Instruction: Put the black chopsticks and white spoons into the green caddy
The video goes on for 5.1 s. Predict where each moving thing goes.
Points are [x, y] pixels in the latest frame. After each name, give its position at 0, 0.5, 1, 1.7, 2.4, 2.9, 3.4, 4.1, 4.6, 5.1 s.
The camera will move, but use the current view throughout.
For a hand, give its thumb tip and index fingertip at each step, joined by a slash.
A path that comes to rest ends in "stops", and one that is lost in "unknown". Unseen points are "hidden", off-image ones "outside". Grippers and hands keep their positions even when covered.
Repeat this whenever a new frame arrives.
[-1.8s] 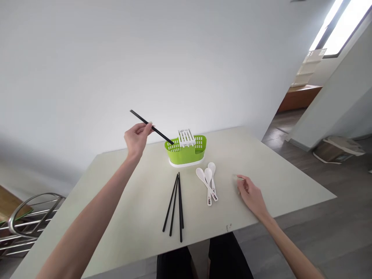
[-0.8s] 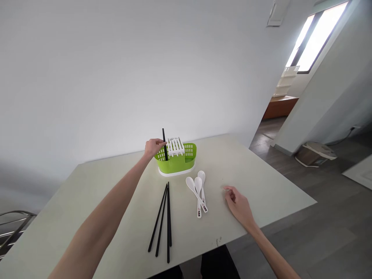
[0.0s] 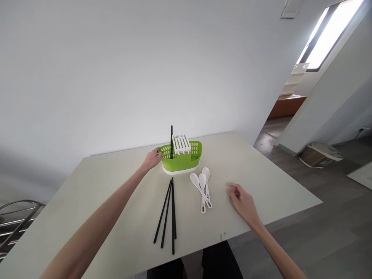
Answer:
pair of black chopsticks: [165, 212] [165, 212] [154, 216] [137, 181] [129, 192] [153, 203] [165, 208] [150, 138] [167, 142] [169, 143]
left hand: [161, 154]/[164, 151] [155, 164]/[156, 165] [157, 206]/[155, 209] [140, 184]/[138, 182] [137, 196]/[135, 192] [156, 202]/[157, 199] [163, 204]/[166, 201] [152, 134]/[150, 133] [170, 141]/[168, 140] [168, 141]/[164, 139]
right hand: [231, 190]/[228, 188] [232, 190]/[229, 188] [232, 191]/[229, 188] [233, 191]/[230, 190] [233, 191]/[231, 190] [199, 213]/[193, 205] [188, 224]/[179, 228] [235, 185]/[233, 182] [230, 185]/[228, 182] [231, 186]/[228, 184]

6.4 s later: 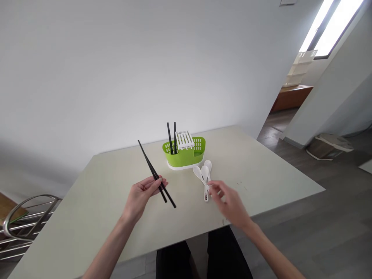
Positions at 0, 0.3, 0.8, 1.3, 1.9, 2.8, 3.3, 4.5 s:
pair of black chopsticks: [156, 176] [165, 184] [176, 192] [176, 194] [145, 147] [164, 139] stops
left hand: [162, 180]/[163, 179] [171, 186]/[171, 181] [183, 198]/[184, 193] [177, 191]/[179, 193] [148, 144]/[145, 147] [166, 140]/[163, 141] [167, 141]/[163, 143] [148, 183]/[149, 188]
right hand: [213, 190]/[209, 185] [182, 206]/[173, 210] [187, 209]/[179, 217] [197, 209]/[188, 217] [225, 185]/[224, 176] [233, 178]/[232, 174] [233, 178]/[232, 174] [210, 179]/[213, 184]

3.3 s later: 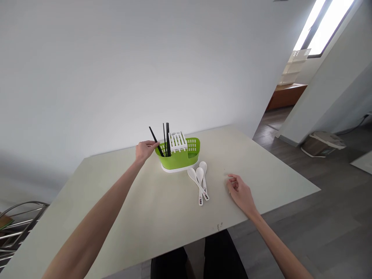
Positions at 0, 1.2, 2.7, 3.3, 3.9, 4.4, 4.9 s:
white plastic spoon: [205, 175] [205, 175] [177, 183] [151, 146] [157, 152] [159, 152] [157, 149]
left hand: [160, 143]/[156, 145] [139, 189]/[141, 193] [161, 181]/[165, 177] [142, 145]/[147, 143] [148, 150]/[156, 149] [147, 152]/[156, 149] [150, 176]/[158, 178]
right hand: [228, 181]/[228, 177] [205, 182]/[208, 187] [190, 200]/[190, 200] [216, 181]/[215, 178] [216, 182]/[214, 179] [217, 182]/[215, 180] [205, 186]/[209, 192]

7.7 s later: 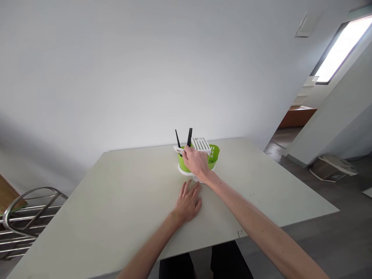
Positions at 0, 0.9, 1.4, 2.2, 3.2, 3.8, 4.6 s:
green utensil caddy: [199, 159] [199, 159] [199, 159] [199, 159] [199, 159] [200, 159] [210, 154]
white plastic spoon: [196, 179] [201, 178] [198, 182] [173, 139] [183, 156] [228, 143] [228, 143]
left hand: [200, 200]/[203, 186] [199, 197]/[202, 185] [194, 185]/[193, 177] [162, 137]/[168, 136] [186, 157]/[189, 153] [158, 182]/[151, 176] [158, 184]/[154, 176]
right hand: [184, 151]/[185, 154] [205, 174]/[207, 174] [211, 190]/[211, 194] [229, 185]/[228, 179] [229, 187]/[226, 188] [212, 173]/[213, 159] [217, 165]/[222, 155]

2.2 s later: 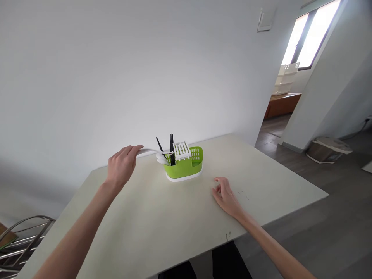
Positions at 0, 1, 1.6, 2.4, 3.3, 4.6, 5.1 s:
green utensil caddy: [183, 166] [183, 166] [183, 166] [195, 159] [212, 151] [221, 147] [221, 147]
white plastic spoon: [152, 150] [169, 165] [212, 144] stops
left hand: [135, 153]/[143, 149] [165, 167]/[169, 163] [145, 195]/[139, 190] [146, 198]/[142, 190] [134, 203]/[131, 196] [155, 231]/[151, 213] [155, 231]/[152, 213]
right hand: [214, 189]/[214, 182] [214, 191]/[213, 192] [196, 179]/[194, 164] [202, 169]/[207, 158] [222, 161]/[225, 150] [231, 184]/[231, 175] [232, 183]/[232, 175]

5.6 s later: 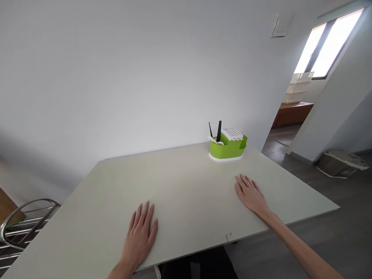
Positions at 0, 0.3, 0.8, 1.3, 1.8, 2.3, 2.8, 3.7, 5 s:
green utensil caddy: [227, 147] [227, 147] [227, 147] [227, 147] [227, 147] [227, 147] [225, 149] [204, 157] [174, 182]
left hand: [155, 225]/[154, 205] [159, 209]/[158, 194] [165, 192]/[162, 182] [165, 192]/[163, 182] [165, 192]/[161, 182] [164, 192]/[160, 182] [165, 192]/[162, 182] [165, 192]/[160, 180] [155, 187]/[161, 191]
right hand: [237, 187]/[236, 178] [239, 188]/[238, 179] [239, 189]/[239, 179] [240, 188]/[239, 179] [238, 179]/[242, 163] [236, 161]/[242, 148] [236, 157]/[240, 150] [214, 171]/[216, 158] [190, 198]/[187, 182]

